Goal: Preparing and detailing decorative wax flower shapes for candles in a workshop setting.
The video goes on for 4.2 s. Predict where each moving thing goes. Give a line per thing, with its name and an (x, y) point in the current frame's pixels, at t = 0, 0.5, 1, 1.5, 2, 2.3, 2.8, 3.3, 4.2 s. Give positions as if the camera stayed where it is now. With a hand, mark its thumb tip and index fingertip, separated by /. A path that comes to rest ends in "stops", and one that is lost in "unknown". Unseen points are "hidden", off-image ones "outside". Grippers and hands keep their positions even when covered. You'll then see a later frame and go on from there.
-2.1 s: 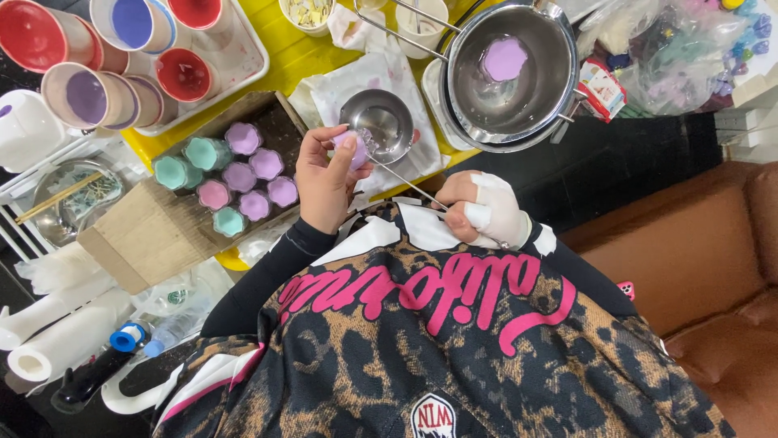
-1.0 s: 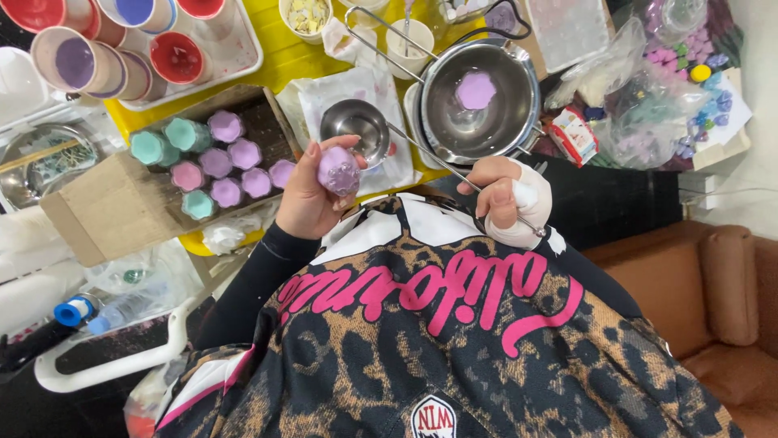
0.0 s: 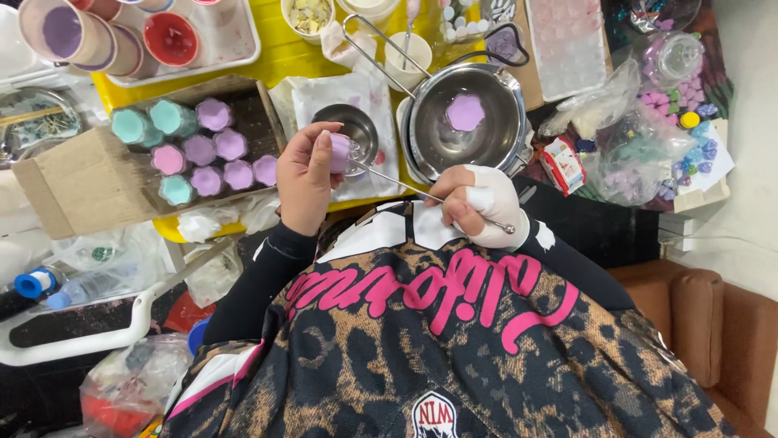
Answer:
purple wax candle in flower-shaped glass: (337, 153) (319, 151) (322, 155) (337, 154) (338, 156) (335, 158) (331, 158) (335, 162) (337, 155)
long thin metal spatula: (432, 197) (438, 187) (443, 185) (426, 202) (420, 202) (418, 204) (417, 211) (417, 209) (439, 211)
left hand: (324, 136)/(338, 130) (292, 123)/(332, 125) (300, 123)/(334, 138) (319, 125)/(339, 139) (317, 131)/(335, 138) (317, 133)/(338, 142) (310, 128)/(339, 142) (317, 131)/(346, 145) (319, 127)/(346, 130)
right hand: (453, 202)/(453, 220) (459, 191)/(459, 212) (467, 190)/(461, 213) (447, 231)/(446, 232) (438, 221)/(439, 232) (429, 224)/(437, 225) (431, 225)/(442, 236) (430, 225)/(441, 232) (468, 223)/(462, 238)

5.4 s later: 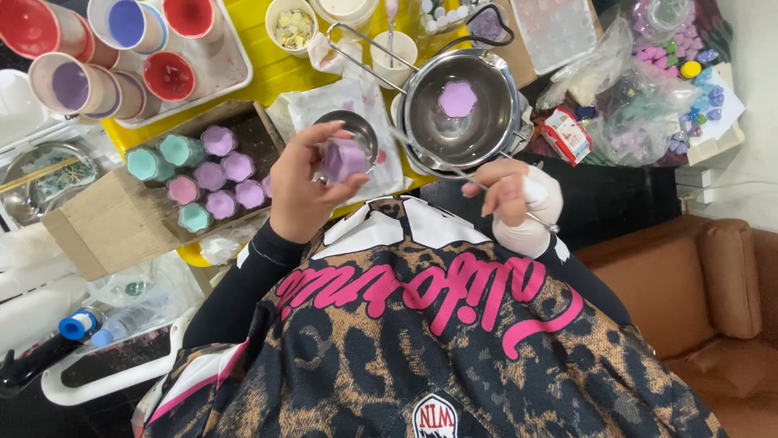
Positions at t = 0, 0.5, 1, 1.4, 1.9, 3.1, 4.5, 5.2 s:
purple wax candle in flower-shaped glass: (344, 159) (448, 134) (440, 137) (427, 143) (426, 147) (410, 164) stops
purple wax candle in flower-shaped glass: (267, 185) (267, 185) (267, 185) (267, 185) (267, 185) (304, 183) (285, 195) (311, 195)
long thin metal spatula: (474, 181) (529, 196) (533, 192) (526, 190) (518, 189) (458, 188) (424, 178) (429, 205)
left hand: (365, 177)/(339, 127) (435, 156)/(450, 113) (426, 157)/(434, 121) (413, 160)/(428, 104) (425, 162)/(428, 94) (321, 193)/(303, 174) (267, 177)/(314, 163) (292, 174)/(339, 169)
right hand: (508, 183)/(488, 205) (582, 228)/(541, 234) (588, 220)/(548, 230) (577, 216)/(543, 226) (573, 208)/(538, 223) (500, 195)/(483, 216) (442, 194)/(434, 202) (457, 226)/(443, 231)

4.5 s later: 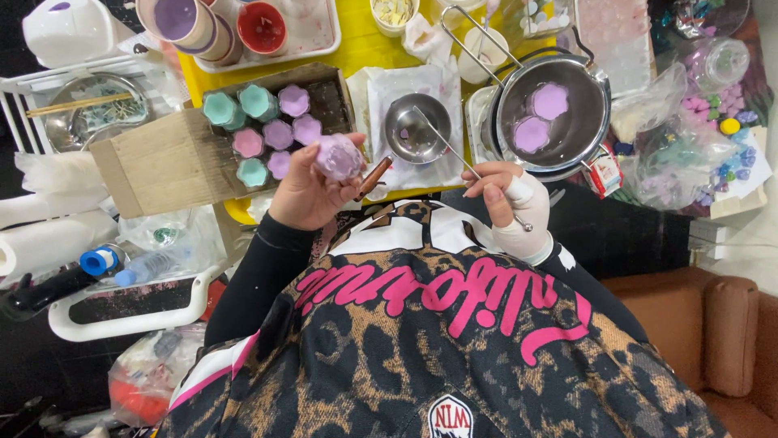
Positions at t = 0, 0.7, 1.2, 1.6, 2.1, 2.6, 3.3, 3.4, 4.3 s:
purple wax candle in flower-shaped glass: (339, 158) (370, 160) (391, 182) (398, 195) (389, 189) (352, 148) (365, 154) (366, 156) (355, 149)
long thin metal spatula: (472, 168) (472, 196) (460, 181) (423, 148) (410, 153) (425, 189) (416, 196) stops
left hand: (313, 142)/(358, 138) (340, 142)/(384, 147) (385, 197)/(384, 185) (400, 225)/(398, 216) (393, 209)/(388, 162) (350, 164)/(348, 140) (354, 160)/(365, 143) (354, 162)/(365, 144) (347, 161)/(351, 140)
right hand: (488, 186)/(475, 194) (498, 220)/(479, 224) (489, 230)/(461, 221) (410, 223)/(436, 200) (402, 218)/(423, 198) (439, 212)/(431, 217) (423, 217)/(424, 224) (422, 217)/(425, 224) (429, 213)/(427, 212)

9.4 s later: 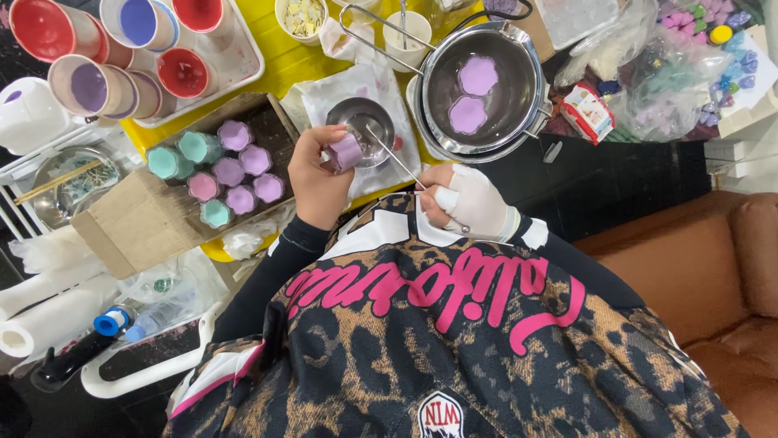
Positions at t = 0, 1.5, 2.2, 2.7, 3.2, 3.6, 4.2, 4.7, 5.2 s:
purple wax candle in flower-shaped glass: (344, 152) (338, 160) (338, 157) (337, 156) (335, 157) (338, 165) (377, 180) (408, 181) (416, 183)
long thin metal spatula: (415, 179) (427, 175) (445, 175) (445, 177) (442, 171) (442, 172) (415, 161) (421, 177) (428, 169)
left hand: (353, 164)/(339, 136) (342, 192)/(343, 143) (345, 188)/(343, 143) (342, 186)/(341, 142) (341, 186)/(340, 143) (348, 191)/(340, 153) (368, 208)/(388, 167) (400, 213)/(423, 168) (408, 215)/(429, 168)
right hand: (422, 199)/(426, 200) (436, 195)/(435, 193) (456, 191)/(449, 184) (458, 198)/(451, 199) (450, 193)/(446, 191) (449, 204)/(454, 199) (425, 199)/(423, 189) (459, 200)/(469, 189) (461, 147)/(462, 135)

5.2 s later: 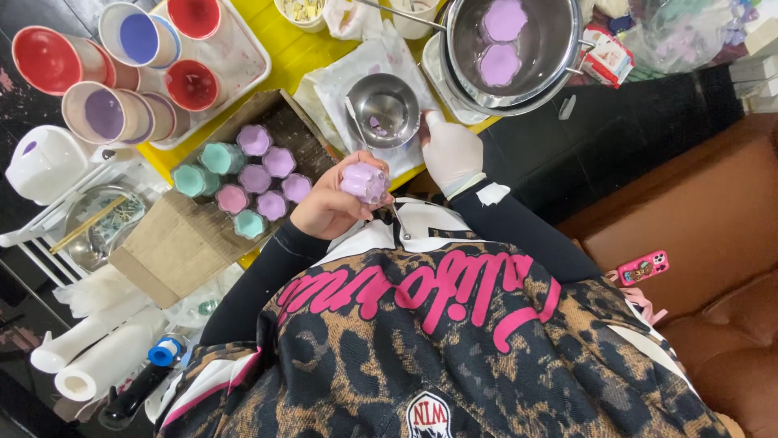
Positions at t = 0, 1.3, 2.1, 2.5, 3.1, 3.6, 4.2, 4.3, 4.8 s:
right hand: (424, 131)/(424, 117) (419, 129)/(426, 127) (407, 120)/(412, 115) (432, 132)/(436, 126) (440, 125)/(423, 132) (406, 172)/(395, 137) (415, 169)/(403, 144) (416, 167)/(406, 145) (416, 133)/(406, 137)

